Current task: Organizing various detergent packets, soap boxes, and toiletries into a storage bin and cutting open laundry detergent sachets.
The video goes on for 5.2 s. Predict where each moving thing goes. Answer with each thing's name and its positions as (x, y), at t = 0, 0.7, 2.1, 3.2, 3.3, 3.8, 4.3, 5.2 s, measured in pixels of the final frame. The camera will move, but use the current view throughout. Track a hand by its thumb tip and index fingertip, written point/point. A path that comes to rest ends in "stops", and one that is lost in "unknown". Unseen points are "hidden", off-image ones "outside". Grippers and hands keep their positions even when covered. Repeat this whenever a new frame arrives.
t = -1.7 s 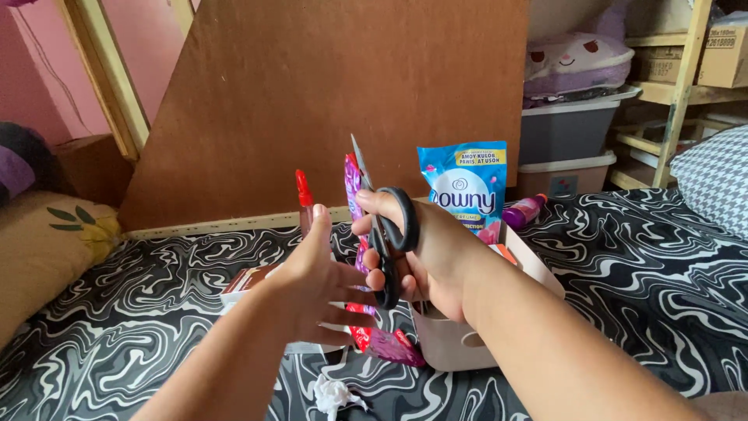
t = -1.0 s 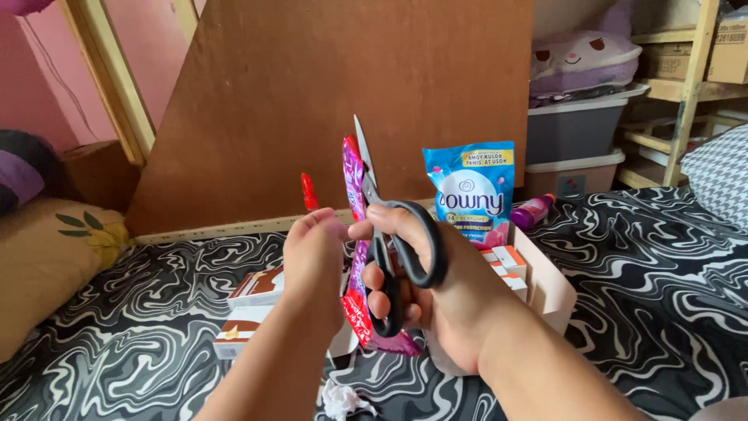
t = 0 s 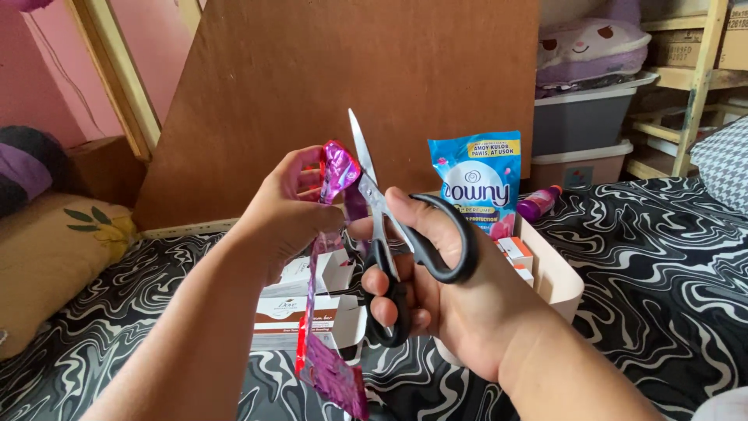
black-handled scissors: (386, 222) (382, 235) (365, 196) (357, 211) (356, 212) (353, 215) (359, 211) (363, 215)
strip of purple detergent sachets: (318, 269) (339, 277) (329, 259) stops
left hand: (343, 218)/(333, 154) (364, 239)/(333, 180) (331, 183)/(311, 146) (335, 206)/(315, 150) (334, 202)/(315, 151) (329, 211)/(312, 151) (334, 210)/(320, 149) (336, 212)/(321, 148)
right hand: (401, 193)/(362, 237) (373, 212)/(366, 250) (398, 160)/(351, 202) (378, 195)/(353, 222) (378, 195)/(354, 223) (373, 205)/(354, 229) (375, 205)/(360, 228) (378, 209)/(364, 230)

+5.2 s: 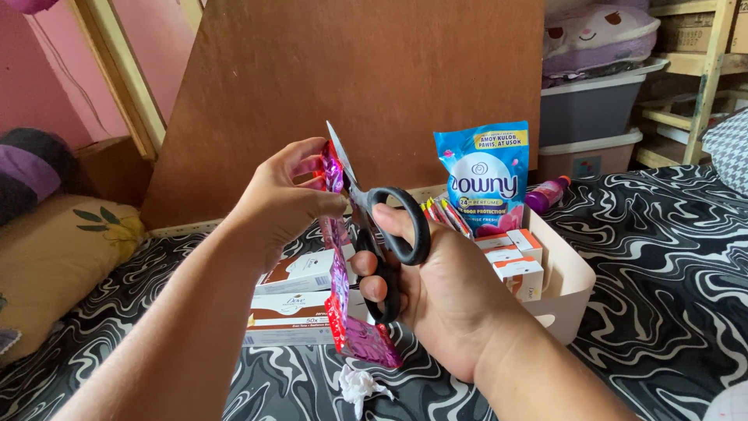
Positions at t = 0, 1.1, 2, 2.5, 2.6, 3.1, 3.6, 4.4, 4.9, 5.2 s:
black-handled scissors: (368, 213) (384, 206) (376, 214) (375, 214) (374, 212) (374, 211) (376, 213) (381, 214) stops
strip of purple detergent sachets: (339, 257) (346, 188) (321, 187) (315, 181) (313, 179) (318, 178) (316, 178) (320, 176) stops
single purple detergent sachet: hidden hidden (394, 188) (380, 179) (391, 185) (400, 183) (388, 185) (382, 184) stops
left hand: (341, 210)/(324, 144) (320, 198)/(346, 214) (293, 189)/(333, 175) (289, 180)/(329, 164) (285, 183)/(323, 164) (286, 190)/(327, 162) (282, 184)/(322, 165) (287, 184)/(328, 166) stops
right hand: (384, 206)/(369, 228) (398, 201)/(380, 223) (390, 208)/(368, 228) (390, 210)/(368, 228) (391, 208)/(368, 228) (393, 211)/(370, 230) (391, 216)/(373, 236) (394, 215)/(379, 235) stops

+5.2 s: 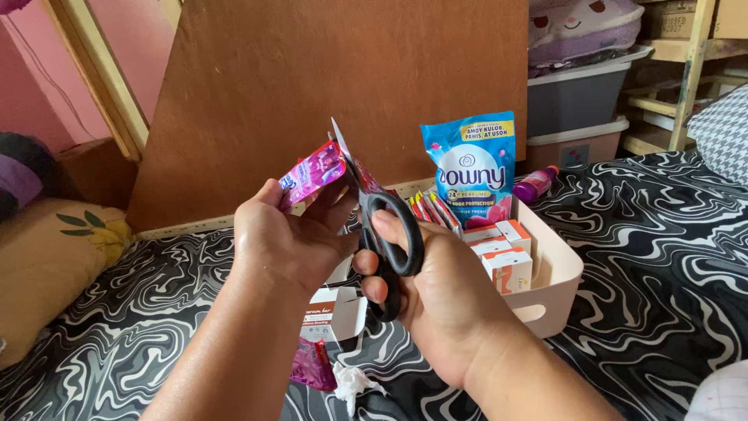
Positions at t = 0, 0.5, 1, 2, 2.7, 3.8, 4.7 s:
black-handled scissors: (373, 213) (374, 215) (381, 213) (380, 214) (379, 219) (393, 183) (405, 227)
strip of purple detergent sachets: (310, 178) (311, 178) (318, 182) (317, 181) (314, 183) (355, 191) (253, 202)
single purple detergent sachet: (367, 180) hidden hidden hidden hidden (405, 365) (405, 365)
left hand: (275, 185)/(318, 166) (280, 181)/(322, 167) (288, 184)/(330, 170) (288, 185)/(329, 173) (286, 187)/(329, 174) (325, 193)/(378, 212) (245, 197)/(264, 201)
right hand: (383, 214)/(371, 233) (382, 215)/(375, 236) (390, 212)/(379, 234) (387, 214)/(373, 231) (384, 220)/(377, 240) (368, 183)/(372, 186) (385, 217)/(388, 224)

